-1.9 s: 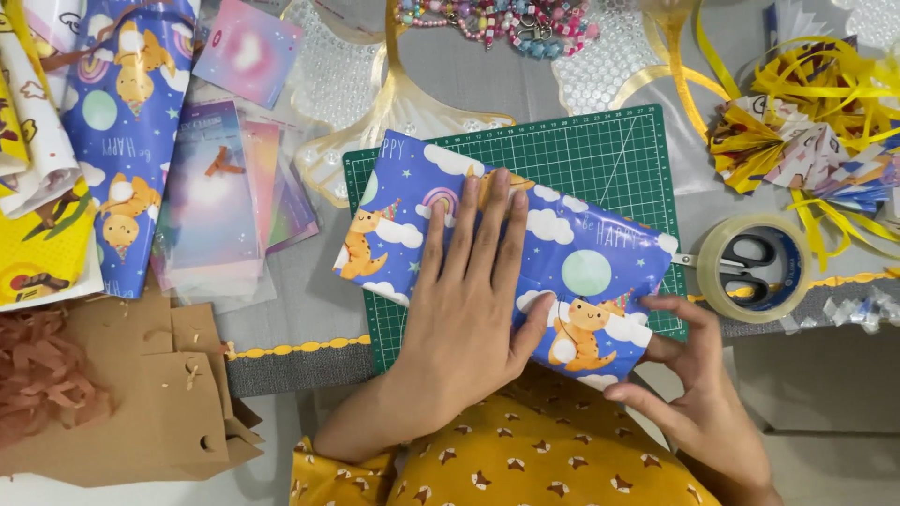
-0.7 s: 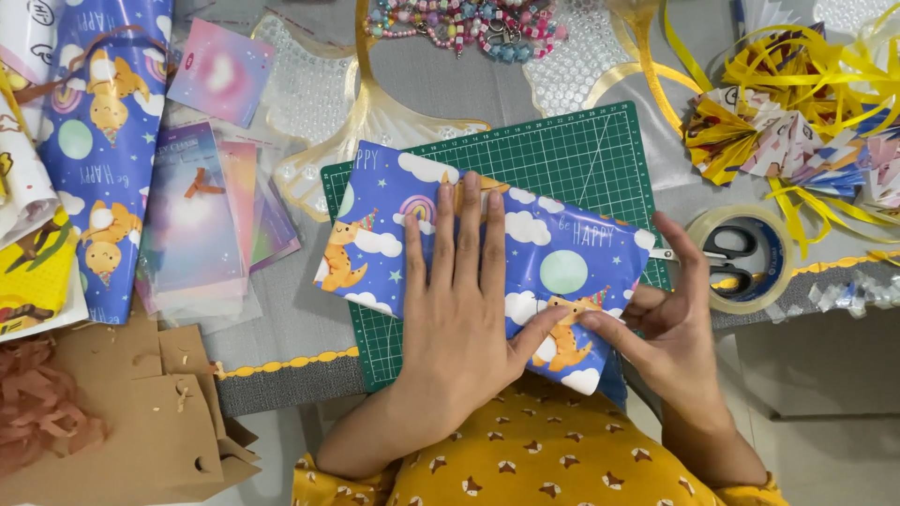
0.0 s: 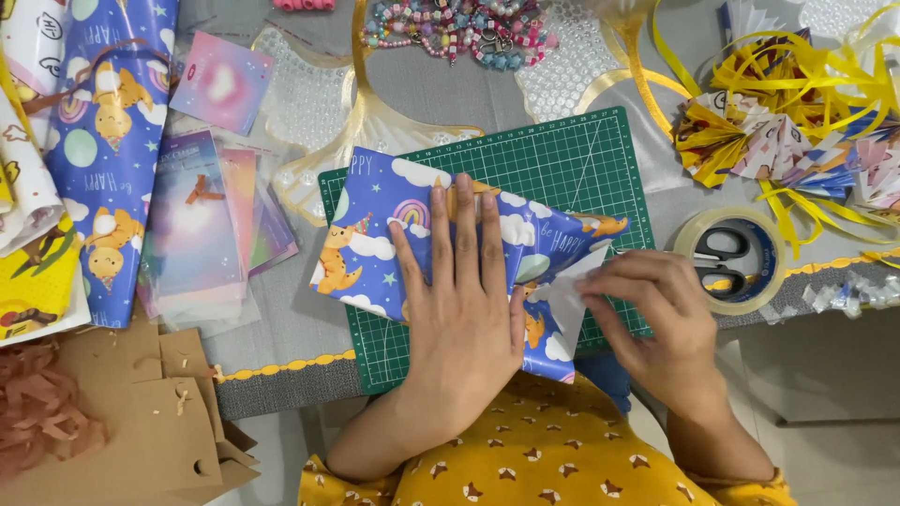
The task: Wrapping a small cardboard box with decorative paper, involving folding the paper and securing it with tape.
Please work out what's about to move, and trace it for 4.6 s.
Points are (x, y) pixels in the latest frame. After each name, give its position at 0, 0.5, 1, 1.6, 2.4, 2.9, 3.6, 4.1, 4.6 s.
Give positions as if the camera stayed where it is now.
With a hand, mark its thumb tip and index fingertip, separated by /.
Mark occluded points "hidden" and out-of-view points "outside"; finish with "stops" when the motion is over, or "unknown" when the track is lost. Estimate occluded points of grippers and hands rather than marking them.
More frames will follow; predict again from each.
box wrapped in blue patterned paper: (467, 263) (461, 261) (452, 270) (444, 264) (438, 271) (444, 274) (441, 281) stops
left hand: (525, 283)/(493, 192) (535, 355)/(495, 249) (510, 363)/(482, 238) (509, 293)/(468, 262) (551, 326)/(520, 281) (553, 344)/(520, 277) (555, 356)/(516, 272) (553, 355)/(516, 288) (554, 357)/(515, 288)
right hand: (589, 292)/(589, 282) (525, 275)/(508, 247) (552, 262)/(527, 235) (531, 275)/(546, 259) (524, 256)/(531, 251) (583, 142)/(589, 123) (580, 141)/(591, 124) (553, 230)/(539, 202) (556, 215)/(573, 163)

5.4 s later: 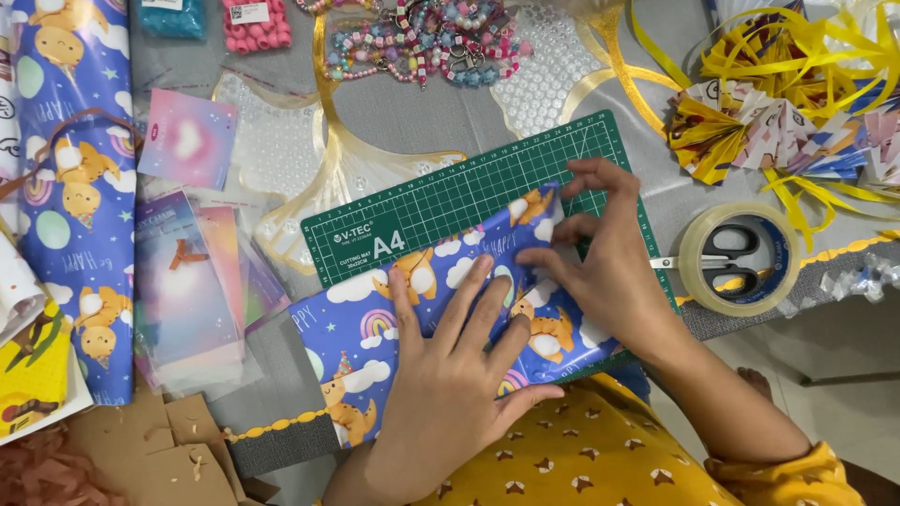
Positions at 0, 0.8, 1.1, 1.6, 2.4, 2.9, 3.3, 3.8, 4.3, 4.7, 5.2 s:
left hand: (566, 392)/(517, 327) (567, 387)/(506, 318) (547, 388)/(528, 345) (517, 353)/(518, 346) (535, 370)/(527, 369) (542, 375)/(527, 380) (545, 372)/(535, 379) (522, 360)/(531, 358) (524, 364)/(529, 354) (532, 373)/(530, 374) (509, 369)/(522, 382)
right hand: (530, 248)/(573, 176) (535, 352)/(493, 256) (531, 335)/(487, 260) (541, 393)/(519, 314) (555, 361)/(542, 345) (563, 358)/(563, 345) (562, 361)/(552, 354) (611, 329)/(620, 308) (570, 345)/(555, 339) (568, 357)/(569, 345) (578, 311)/(576, 312)

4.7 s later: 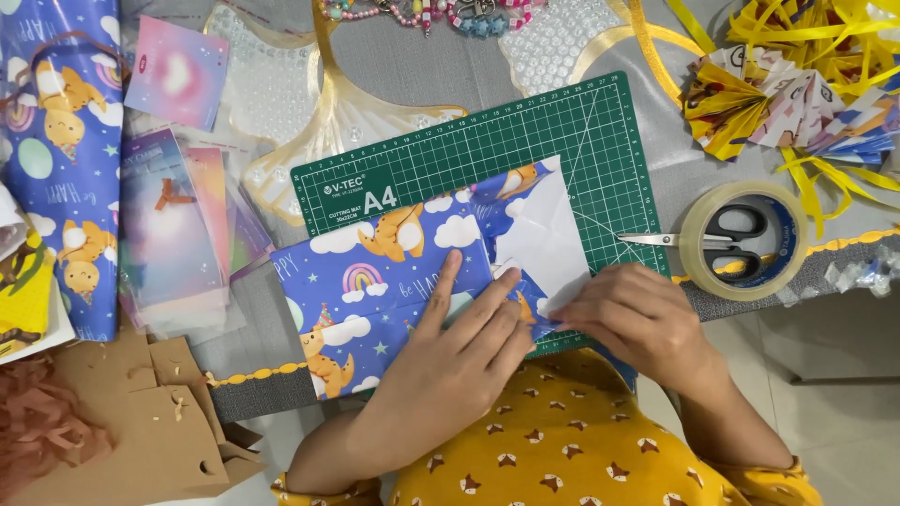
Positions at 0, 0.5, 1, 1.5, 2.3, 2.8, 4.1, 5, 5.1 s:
left hand: (517, 338)/(515, 339) (494, 332)/(506, 346) (525, 356)/(515, 328) (515, 325)/(510, 310) (506, 328)/(499, 326) (513, 328)/(497, 336) (513, 345)/(499, 336) (522, 372)/(504, 327) (527, 363)/(504, 323)
right hand: (556, 325)/(558, 313) (572, 279)/(569, 280) (553, 262)/(562, 262) (564, 311)/(560, 297) (544, 321)/(525, 308) (549, 326)/(538, 312) (547, 313)/(537, 306) (512, 231)/(508, 258) (515, 234)/(509, 256)

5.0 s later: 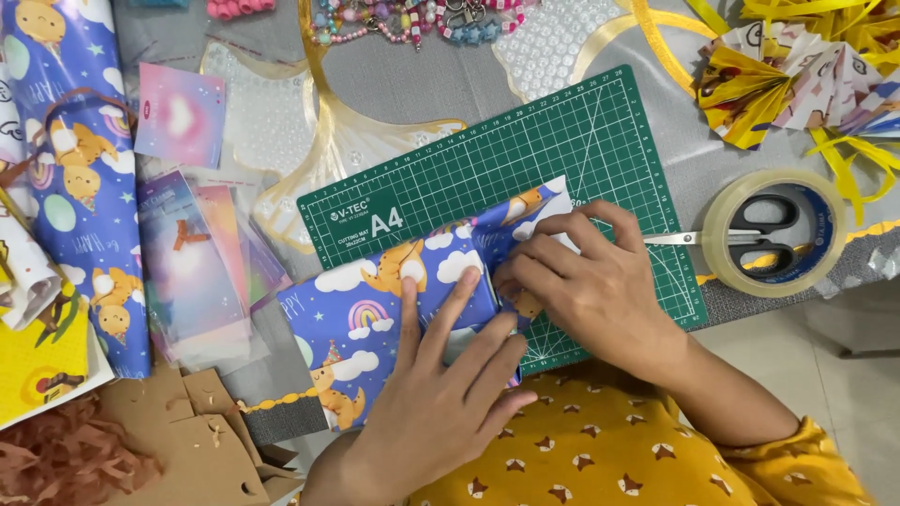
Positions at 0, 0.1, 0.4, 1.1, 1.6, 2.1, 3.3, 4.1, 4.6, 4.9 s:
box wrapped in blue patterned paper: (419, 312) (419, 312) (407, 307) (409, 308) (409, 307) (410, 306) (409, 309) (416, 327) (422, 327) (434, 334)
left hand: (538, 393)/(516, 348) (542, 383)/(516, 344) (501, 337)/(502, 338) (494, 341)/(519, 340) (500, 343)/(508, 348) (504, 345)/(502, 360) (513, 363)/(505, 361) (464, 313)/(413, 243) (497, 317)/(476, 248) (528, 342)/(490, 252)
right hand: (516, 249)/(515, 276) (520, 252)/(515, 274) (543, 251)/(554, 268) (497, 246)/(500, 262) (515, 274)/(527, 240) (500, 252)/(529, 232) (521, 389)/(505, 303) (522, 360)/(493, 313) (498, 306)/(485, 266) (514, 288)/(521, 245)

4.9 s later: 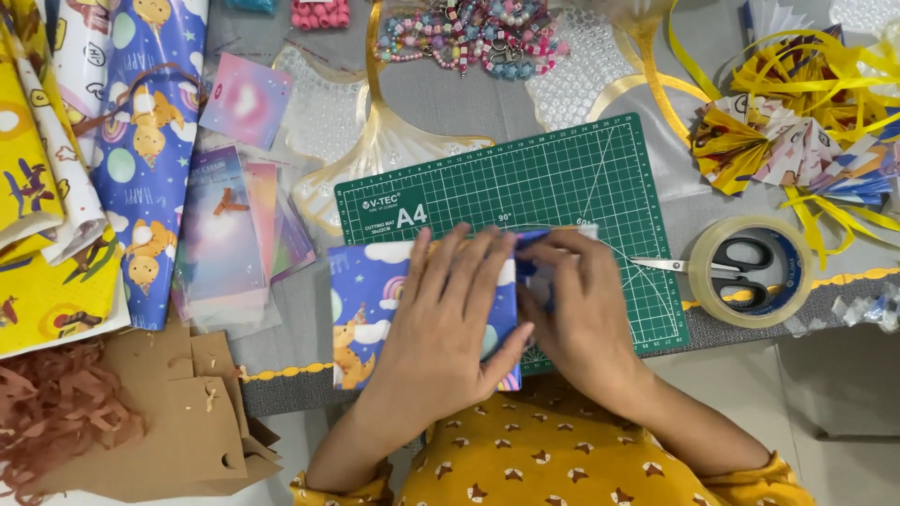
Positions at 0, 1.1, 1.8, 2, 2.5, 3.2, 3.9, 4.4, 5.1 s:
box wrapped in blue patterned paper: (450, 312) (458, 225) (508, 286) (512, 284) (501, 286) (480, 284) (495, 282) (494, 280) (505, 287)
left hand: (536, 323)/(514, 238) (410, 298)/(452, 261) (429, 255)/(444, 220) (469, 388)/(445, 340) (432, 350)/(438, 340) (441, 364)/(436, 370) (434, 355)/(432, 350) (386, 350)/(385, 354) (489, 399)/(478, 341)
right hand: (524, 287)/(537, 246) (534, 288)/(488, 248) (484, 356)/(474, 321) (497, 356)/(485, 318) (473, 373)/(449, 342) (457, 372)/(434, 325) (469, 361)/(441, 323) (475, 360)/(442, 323) (466, 368)/(474, 219)

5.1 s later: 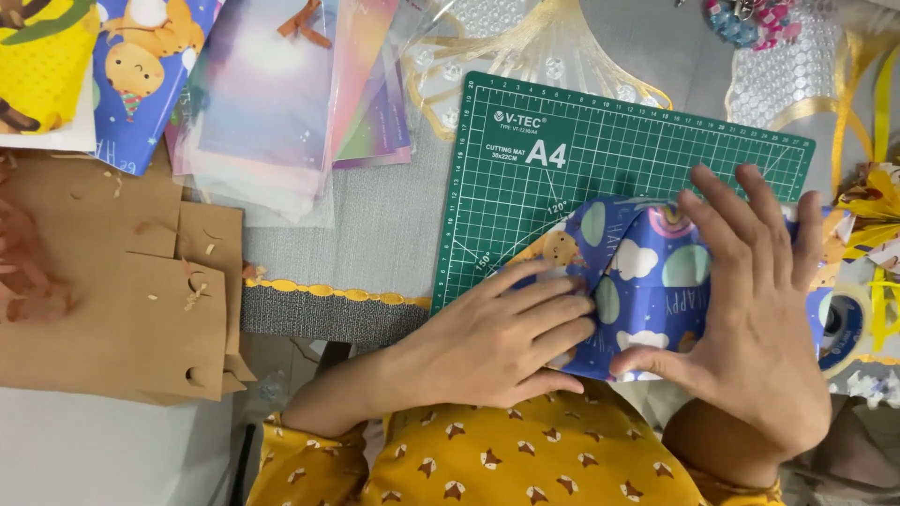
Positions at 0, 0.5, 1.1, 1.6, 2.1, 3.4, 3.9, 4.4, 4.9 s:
box wrapped in blue patterned paper: (681, 288) (695, 289) (700, 289) (703, 289) (702, 289) (702, 284) (700, 289) (697, 287) (692, 288)
left hand: (587, 395)/(591, 328) (596, 338)/(602, 338) (560, 340)/(581, 333) (609, 347)/(614, 341) (597, 324)/(599, 326) (552, 284)/(543, 299) (557, 293)/(573, 285) (583, 256)/(586, 264) (527, 286)/(553, 252)
right hand: (609, 366)/(682, 196) (616, 333)/(675, 199) (617, 331)/(679, 202) (616, 325)/(676, 201) stops

